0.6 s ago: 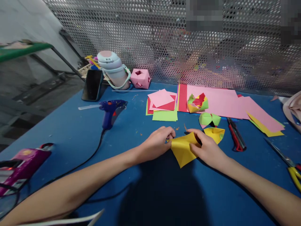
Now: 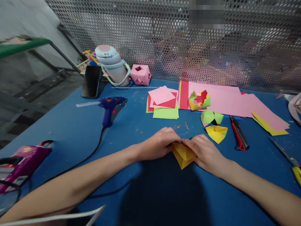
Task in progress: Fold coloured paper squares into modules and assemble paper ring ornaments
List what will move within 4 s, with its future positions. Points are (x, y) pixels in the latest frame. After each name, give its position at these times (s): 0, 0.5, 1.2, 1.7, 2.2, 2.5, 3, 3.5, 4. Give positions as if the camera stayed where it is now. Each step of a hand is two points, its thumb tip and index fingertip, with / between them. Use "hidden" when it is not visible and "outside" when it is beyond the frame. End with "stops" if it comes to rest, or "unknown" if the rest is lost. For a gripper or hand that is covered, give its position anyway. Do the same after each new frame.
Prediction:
yellow paper square: (183, 155) (184, 155) (187, 148) (185, 145) (181, 138) (183, 139) (181, 137) (182, 145) (181, 151)
left hand: (175, 144)/(182, 146) (173, 146)/(169, 151) (179, 146)/(184, 140) (179, 141)/(181, 137) (177, 137)/(181, 127) (179, 137)/(186, 130) (181, 135)/(181, 128) (172, 136)/(177, 133) (177, 141)/(185, 144)
right hand: (191, 150)/(181, 143) (196, 149)/(193, 150) (195, 138)/(192, 129) (193, 140)/(191, 129) (194, 135)/(193, 130) (192, 134)/(196, 140) (191, 137)/(195, 142) (192, 139)/(189, 138) (190, 146)/(182, 144)

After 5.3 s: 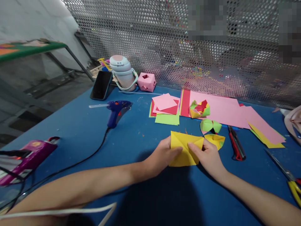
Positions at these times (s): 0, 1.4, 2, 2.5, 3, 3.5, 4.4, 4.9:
yellow paper square: (185, 149) (185, 153) (186, 157) (188, 158) (181, 144) (186, 149) (186, 153) (188, 161)
left hand: (184, 148)/(188, 139) (180, 144)/(185, 144) (183, 147)/(188, 150) (186, 150)/(185, 158) (179, 139)/(178, 135) (186, 143)/(187, 139) (180, 144)/(183, 141) (185, 151)/(189, 159)
right hand: (189, 144)/(190, 145) (190, 144)/(190, 144) (188, 146)/(193, 149) (191, 144)/(191, 149) (190, 145)/(191, 136) (195, 140)/(195, 131) (194, 141)/(195, 144) (190, 148)/(190, 152)

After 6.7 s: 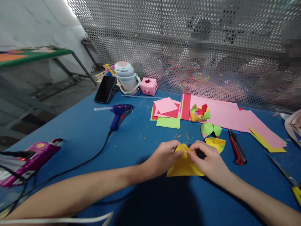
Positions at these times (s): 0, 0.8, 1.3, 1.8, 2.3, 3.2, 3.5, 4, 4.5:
left hand: (183, 151)/(181, 157) (177, 154)/(187, 154) (180, 155)/(188, 154) (181, 151)/(187, 154) (181, 155)/(187, 154) (184, 146)/(187, 154) (184, 148)/(189, 155) stops
right hand: (190, 152)/(191, 156) (193, 155)/(184, 157) (193, 160)/(183, 160) (191, 154)/(183, 152) (190, 151)/(189, 153) (189, 151)/(190, 149) (189, 149)/(190, 153) stops

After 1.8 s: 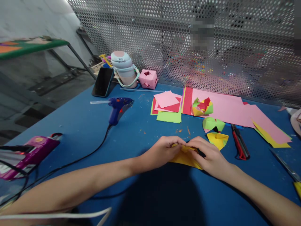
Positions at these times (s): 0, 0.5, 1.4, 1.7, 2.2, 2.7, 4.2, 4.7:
right hand: (192, 150)/(184, 147) (191, 146)/(190, 148) (190, 146)/(191, 144) (191, 144)/(191, 148) (192, 144)/(192, 149) stops

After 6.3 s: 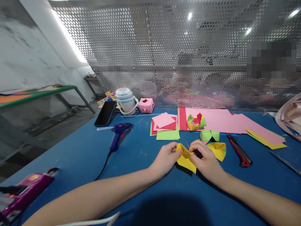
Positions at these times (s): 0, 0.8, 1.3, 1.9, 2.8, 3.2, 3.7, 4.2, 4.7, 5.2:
yellow paper square: (186, 158) (188, 158) (188, 158) (188, 163) (188, 165) (188, 164) (189, 166) (188, 163) (188, 165) (188, 165)
left hand: (185, 150)/(183, 153) (184, 151)/(180, 154) (186, 150)/(181, 153) (186, 154)/(184, 155) (185, 154)/(182, 158) (185, 153)/(188, 156) (187, 154)/(191, 157) (185, 152)/(189, 153) (185, 153)/(190, 152) (185, 153)/(189, 157)
right hand: (193, 153)/(192, 156) (191, 149)/(194, 152) (193, 156)/(189, 152) (193, 155)/(194, 158) (189, 153)/(185, 153) (189, 153)/(181, 148) (189, 154)/(181, 149) (190, 150)/(189, 155) stops

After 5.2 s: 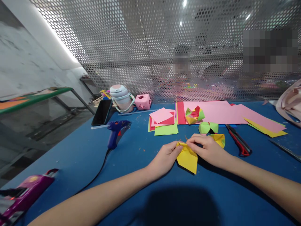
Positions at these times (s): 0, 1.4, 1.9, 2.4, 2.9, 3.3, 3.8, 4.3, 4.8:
yellow paper square: (187, 158) (188, 158) (190, 153) (184, 147) (183, 154) (182, 155) stops
left hand: (184, 146)/(188, 150) (183, 148)/(186, 148) (183, 146)/(182, 151) (183, 146)/(175, 147) (186, 151)/(181, 151) (184, 152)/(181, 152) (183, 151)/(186, 151) (182, 152)/(187, 151) (187, 149)/(188, 151)
right hand: (189, 143)/(187, 150) (189, 146)/(189, 151) (189, 142)/(188, 148) (190, 140)/(186, 139) (189, 148)/(192, 151) (192, 152)/(189, 156) (188, 150)/(186, 149) stops

